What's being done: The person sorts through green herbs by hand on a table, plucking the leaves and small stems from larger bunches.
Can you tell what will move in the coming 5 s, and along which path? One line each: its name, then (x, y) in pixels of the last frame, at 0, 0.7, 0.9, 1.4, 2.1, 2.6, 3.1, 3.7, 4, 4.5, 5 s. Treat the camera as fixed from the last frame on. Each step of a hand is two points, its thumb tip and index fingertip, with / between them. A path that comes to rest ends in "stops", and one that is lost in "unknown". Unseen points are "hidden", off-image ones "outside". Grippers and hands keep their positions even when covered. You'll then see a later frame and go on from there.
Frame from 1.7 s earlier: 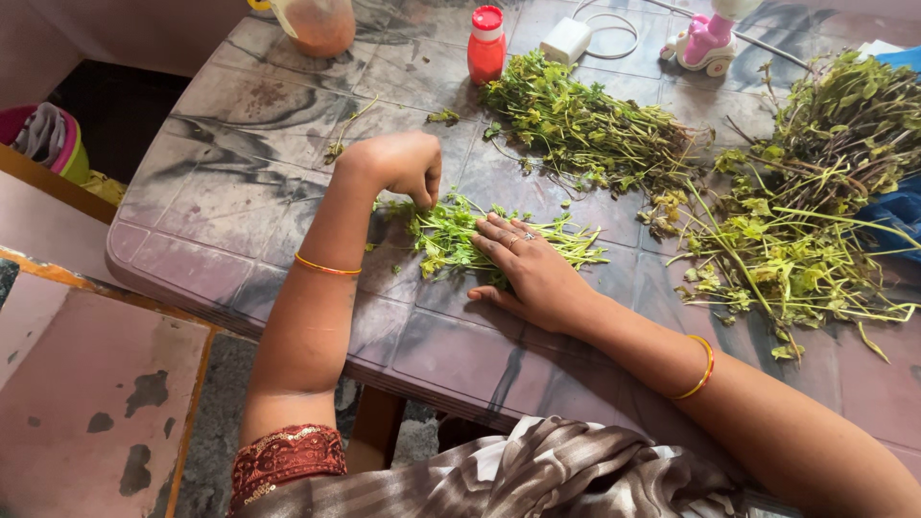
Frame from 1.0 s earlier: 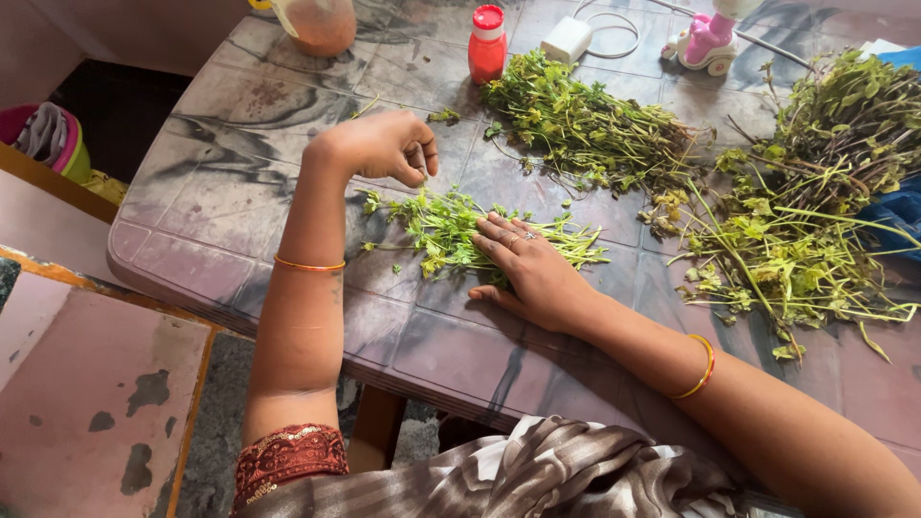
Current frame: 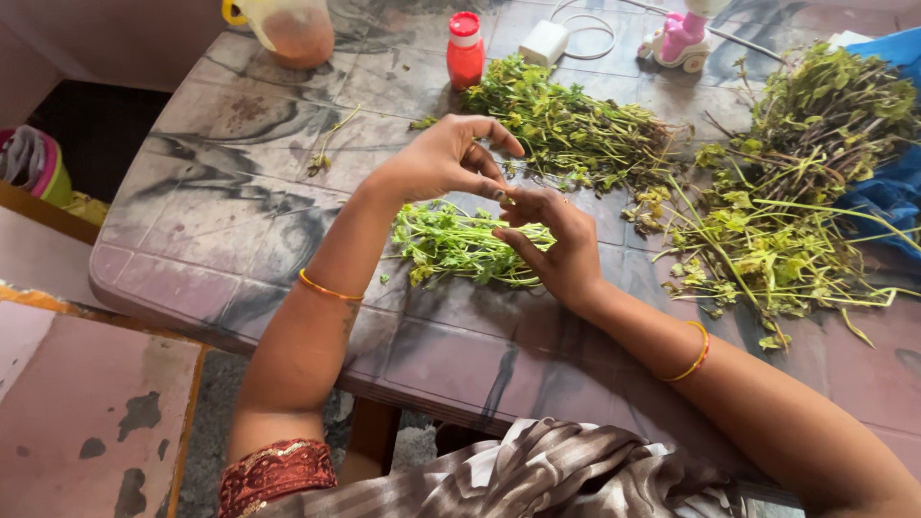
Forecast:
leafy coriander sprigs: hidden hidden hidden hidden (710, 48) (626, 122) (624, 126) (629, 134) (616, 129) (622, 113) (589, 119)
left hand: (501, 198)/(516, 157) (518, 148)/(532, 138) (505, 132)/(519, 139) (509, 132)/(522, 138) (531, 167)/(530, 146) (534, 190)/(535, 164) (529, 194)/(530, 170) (530, 193)/(533, 170) (532, 193)/(533, 172) (537, 189)/(538, 162) (519, 144)/(517, 111)
right hand: (498, 230)/(510, 194) (765, 164)/(766, 151) (769, 165)/(790, 144) (584, 104)/(587, 97) (733, 34)/(723, 40) (684, 108)/(690, 97) (659, 153)/(665, 144) (676, 126)/(678, 120) (665, 130)/(667, 120) (671, 125)/(683, 115) (661, 136)/(672, 124)

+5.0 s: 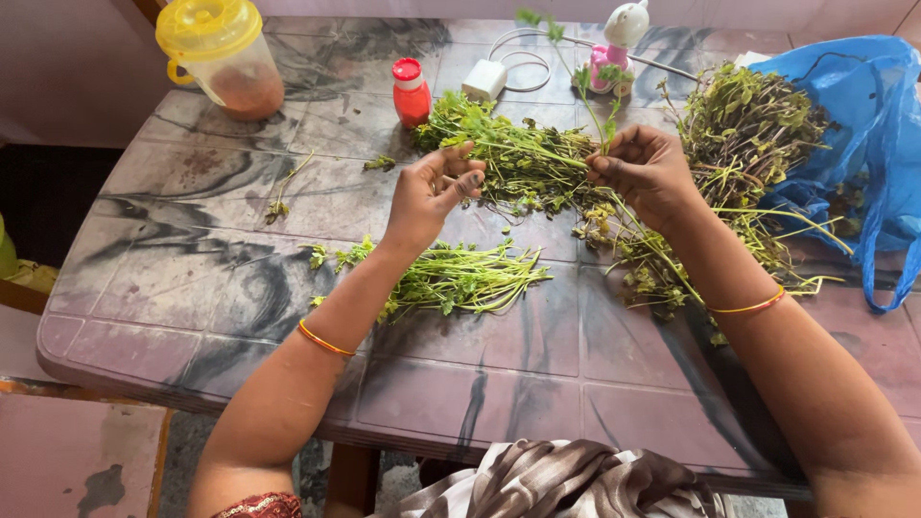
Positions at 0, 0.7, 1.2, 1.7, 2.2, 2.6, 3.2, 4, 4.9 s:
leafy coriander sprigs: (540, 148) (520, 159) (518, 154) (493, 165) (480, 178) (481, 177) (445, 179) (457, 186) (450, 178)
left hand: (478, 176)/(474, 146) (447, 153)/(451, 154) (458, 162)/(461, 155) (485, 185)/(492, 175) (480, 186)/(487, 173) (498, 199)/(498, 174) (469, 177)/(474, 172) (486, 182)/(490, 178) (477, 171)/(478, 165)
right hand: (606, 159)/(615, 148) (598, 168)/(606, 155) (597, 167)/(606, 159) (573, 191)/(577, 180) (556, 194)/(555, 187) (552, 199)/(547, 189) (593, 172)/(590, 162) (542, 217)/(545, 213) (729, 261)/(746, 184)

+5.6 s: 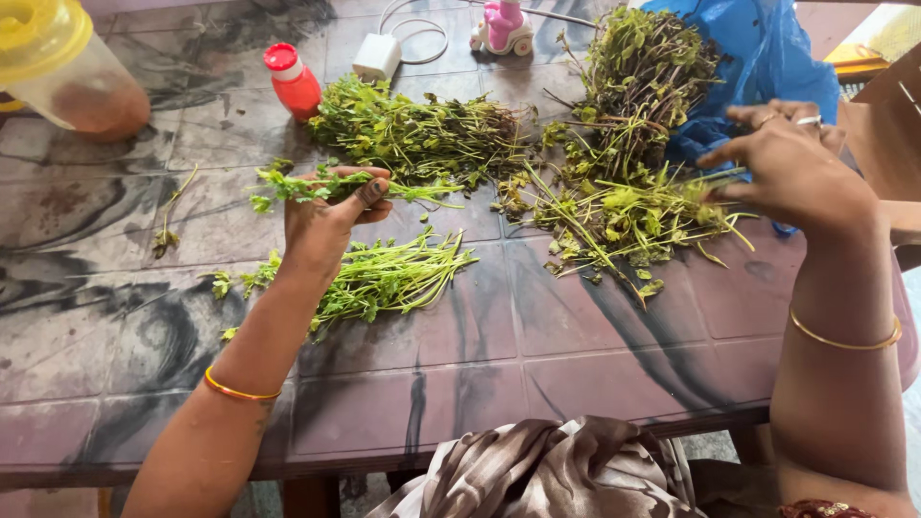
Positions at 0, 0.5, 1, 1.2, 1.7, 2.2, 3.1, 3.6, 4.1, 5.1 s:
leafy coriander sprigs: (350, 187) (350, 192) (349, 193) (351, 193) (347, 193) (343, 194) (432, 209) (435, 196) (345, 264) hidden
left hand: (382, 182)/(382, 174) (382, 186)/(384, 177) (384, 188)/(386, 178) (385, 188)/(387, 179) (381, 187)/(384, 179) (380, 188)/(382, 178) (401, 198)/(405, 187) (325, 168)/(324, 157) (233, 122)/(227, 110) (397, 89)/(398, 86)
right hand: (707, 202)/(702, 169) (660, 208)/(672, 157) (674, 195)/(638, 175) (674, 196)/(662, 159) (675, 211)/(651, 167) (634, 198)/(641, 184) (523, 241)/(514, 224) (540, 233)/(528, 219) (423, 257)/(408, 250) (506, 282)/(509, 271)

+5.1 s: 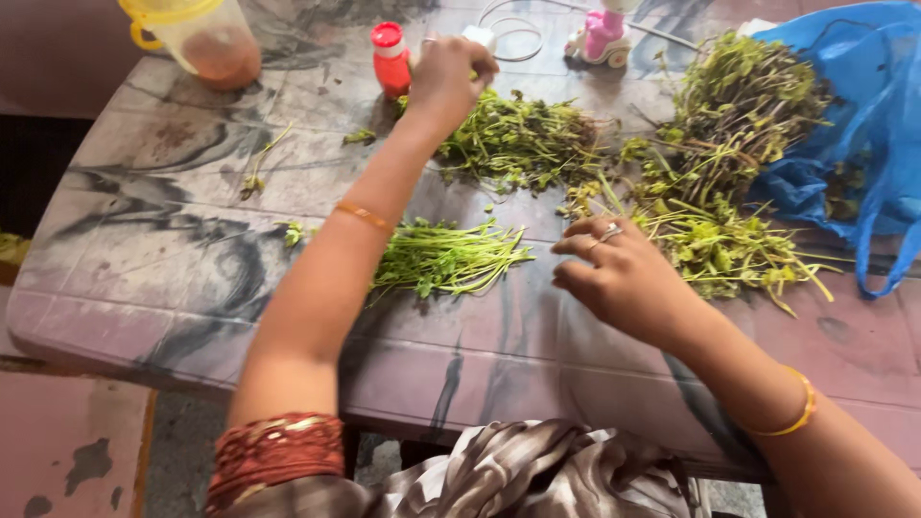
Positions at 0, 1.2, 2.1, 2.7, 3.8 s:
left hand: (488, 79)/(489, 76) (440, 86)/(455, 72) (446, 31)/(455, 23) (525, 83)/(529, 75) (461, 134)/(468, 128)
right hand: (560, 284)/(565, 273) (568, 286)/(575, 273) (552, 294)/(555, 280) (574, 258)/(576, 243) (564, 260)/(593, 268)

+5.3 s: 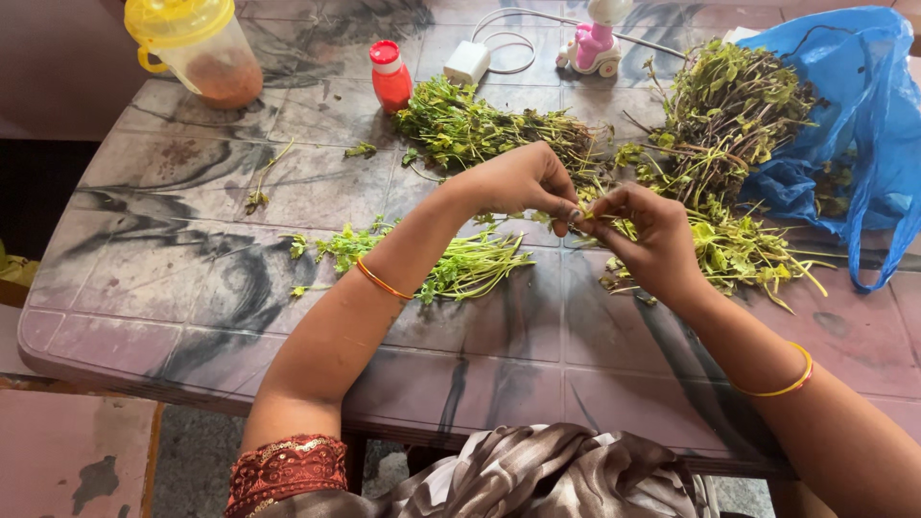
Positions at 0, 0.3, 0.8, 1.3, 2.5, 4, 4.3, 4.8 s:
yellow-green coriander sprig: (540, 219) (546, 203) (552, 178) (563, 157) (558, 153) (376, 241) hidden hidden
left hand: (574, 216)/(572, 219) (565, 166)/(559, 198) (525, 179)/(536, 178) (527, 147)/(528, 158) (517, 132)/(520, 148) (373, 256)/(373, 235) (410, 197)/(408, 183) (487, 105)/(493, 107)
right hand: (588, 225)/(597, 213) (597, 212)/(603, 207) (613, 199)/(597, 179) (662, 181)/(642, 162) (623, 200)/(623, 190) (648, 212)/(619, 193) (625, 224)/(623, 220) (642, 221)/(634, 217)

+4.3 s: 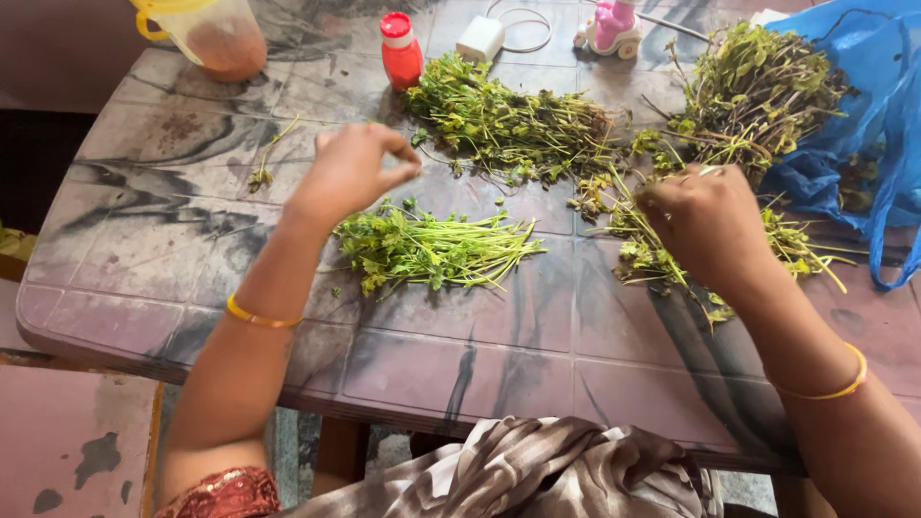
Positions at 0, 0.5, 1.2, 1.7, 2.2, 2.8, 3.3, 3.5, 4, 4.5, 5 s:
left hand: (419, 182)/(417, 168) (500, 86)/(506, 88) (446, 62)/(460, 58) (429, 70)/(434, 63) (468, 74)/(464, 72) (529, 132)/(529, 118) (531, 234)/(528, 227) (489, 234)/(483, 228) (411, 190)/(407, 186) (424, 122)/(423, 96) (403, 235)/(408, 225)
right hand: (644, 214)/(642, 210) (662, 211)/(654, 207) (654, 231)/(658, 219) (647, 235)/(663, 223) (637, 242)/(653, 237) (625, 203)/(627, 181) (585, 235)/(594, 225) (586, 236)/(597, 232) (564, 255)/(558, 244) (592, 219)/(619, 227) (582, 235)/(589, 234)

